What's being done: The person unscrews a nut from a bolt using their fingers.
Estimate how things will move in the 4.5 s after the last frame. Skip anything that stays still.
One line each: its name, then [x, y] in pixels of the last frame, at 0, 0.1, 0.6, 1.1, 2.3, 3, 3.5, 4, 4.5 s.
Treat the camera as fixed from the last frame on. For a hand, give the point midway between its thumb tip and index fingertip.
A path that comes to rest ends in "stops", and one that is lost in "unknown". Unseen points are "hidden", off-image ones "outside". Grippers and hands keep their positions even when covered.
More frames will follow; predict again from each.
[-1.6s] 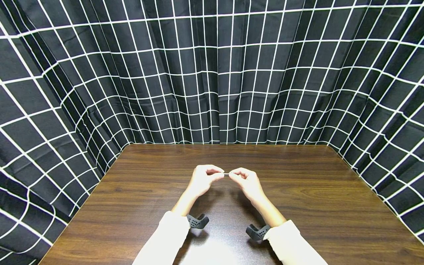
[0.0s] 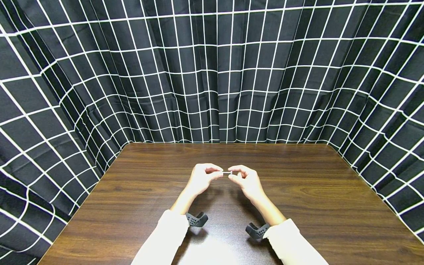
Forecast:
silver bolt: [225, 172] [225, 172] [226, 174] [226, 174] [224, 173] [218, 178] [213, 183] stops
small silver nut: [231, 172] [231, 172] hidden hidden [232, 174] [234, 183] [236, 186] stops
left hand: [227, 173] [226, 173] [227, 173] [228, 173] [224, 173] [219, 177] [215, 181] [212, 184] [212, 186]
right hand: [234, 174] [234, 174] [235, 174] [235, 176] [234, 176] [237, 185] stops

